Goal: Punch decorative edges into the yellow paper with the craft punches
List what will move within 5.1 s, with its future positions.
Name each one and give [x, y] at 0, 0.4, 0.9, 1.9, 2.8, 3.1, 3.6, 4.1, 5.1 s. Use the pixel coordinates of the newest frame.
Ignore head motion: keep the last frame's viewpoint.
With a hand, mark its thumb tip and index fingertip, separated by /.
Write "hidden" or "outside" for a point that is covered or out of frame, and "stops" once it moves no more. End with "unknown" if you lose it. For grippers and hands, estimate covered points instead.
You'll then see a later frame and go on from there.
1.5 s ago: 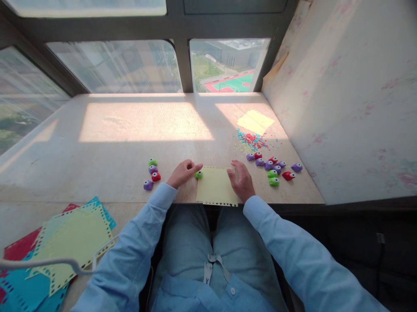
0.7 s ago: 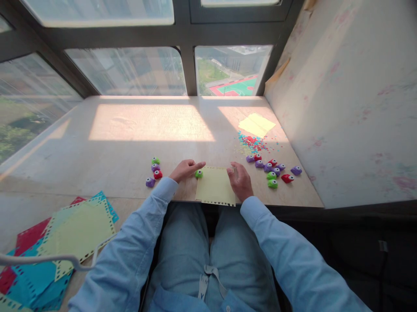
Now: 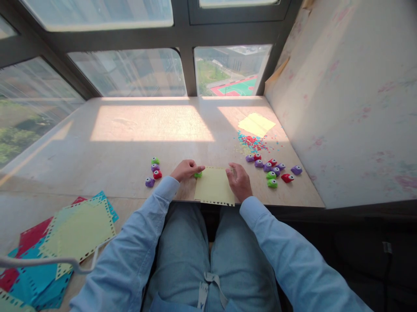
green craft punch: [198, 174] [199, 175] [199, 175] [197, 175] [192, 177] [180, 176] [171, 172] stops
left hand: [206, 168]/[194, 171] [205, 170]/[196, 168] [204, 170]/[197, 169] [203, 167]/[198, 169] [192, 168]/[190, 178] [177, 167]/[178, 171] [171, 173]/[170, 169] [196, 174]/[198, 174] [195, 174]/[196, 176]

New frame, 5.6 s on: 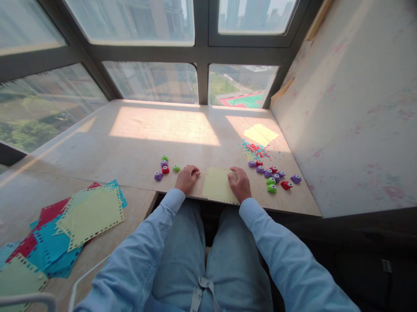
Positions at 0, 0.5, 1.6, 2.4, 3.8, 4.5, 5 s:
left hand: [198, 172]/[199, 173] [200, 174]/[200, 175] [203, 174]/[204, 174] [199, 169]/[201, 171] [201, 170]/[203, 173] [199, 168]/[200, 169] [200, 165]/[197, 164]

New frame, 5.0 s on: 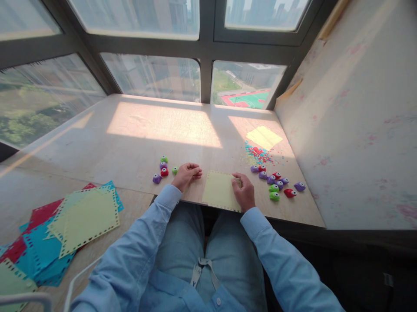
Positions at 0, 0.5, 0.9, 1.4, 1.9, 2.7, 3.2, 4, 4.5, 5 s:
left hand: [201, 169]/[198, 167] [204, 171]/[201, 169] [201, 175]/[204, 174] [203, 177]/[205, 179] [205, 175]/[204, 176] [215, 160]/[212, 164] [237, 152]/[231, 154] [213, 150]/[216, 146] [201, 163]/[206, 157] [206, 161]/[211, 155]

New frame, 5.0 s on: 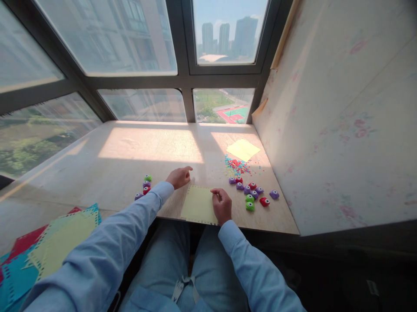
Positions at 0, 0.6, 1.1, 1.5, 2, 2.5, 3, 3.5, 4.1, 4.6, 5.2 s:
green craft punch: [250, 206] [250, 206] [250, 206] [250, 206] [250, 206] [250, 206] [250, 206] [249, 206] [234, 203] [226, 200] [238, 203]
left hand: [187, 177]/[193, 171] [227, 167]/[231, 160] [213, 169]/[213, 168] [206, 196]/[209, 188] [192, 204]/[192, 187] [191, 207]/[193, 195] [191, 206]/[193, 195] [191, 204]/[192, 193] [204, 210]/[204, 196] [195, 198]/[195, 185] [198, 206]/[200, 194]
right hand: [215, 194]/[211, 192] [215, 196]/[210, 193] [219, 194]/[215, 190] [221, 193]/[220, 189] [223, 190]/[221, 189] [223, 190]/[221, 194] [249, 201]/[248, 209] [250, 206]/[254, 206] [233, 204]/[234, 200] [228, 201]/[228, 196] [255, 201]/[257, 195]

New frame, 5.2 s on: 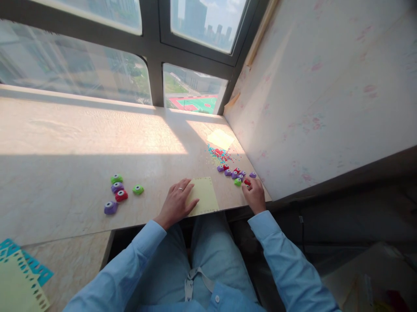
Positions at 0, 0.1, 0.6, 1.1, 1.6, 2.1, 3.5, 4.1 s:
green craft punch: [233, 188] [235, 188] [246, 188] stops
purple craft punch: [240, 177] [240, 177] [241, 178] [223, 189] [218, 187] [217, 187] [215, 188] [214, 186]
right hand: [244, 184]/[244, 178] [244, 181]/[241, 175] [243, 177]/[239, 177] [226, 188]/[223, 188] [221, 185]/[216, 184] [221, 186]/[216, 184] [216, 190]/[214, 184] [214, 187]/[214, 183]

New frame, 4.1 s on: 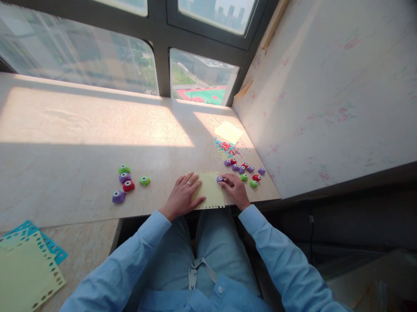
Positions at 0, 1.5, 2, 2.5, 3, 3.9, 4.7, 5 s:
purple craft punch: [220, 180] [220, 181] [220, 182] [220, 182] [219, 182] [220, 182] [221, 181] [231, 173]
right hand: [221, 181]/[220, 177] [221, 184]/[221, 179] [224, 178]/[225, 177] [220, 180]/[222, 180] [219, 181]/[225, 180] [219, 181]/[226, 179] [221, 183]/[221, 177] [230, 173]/[231, 171]

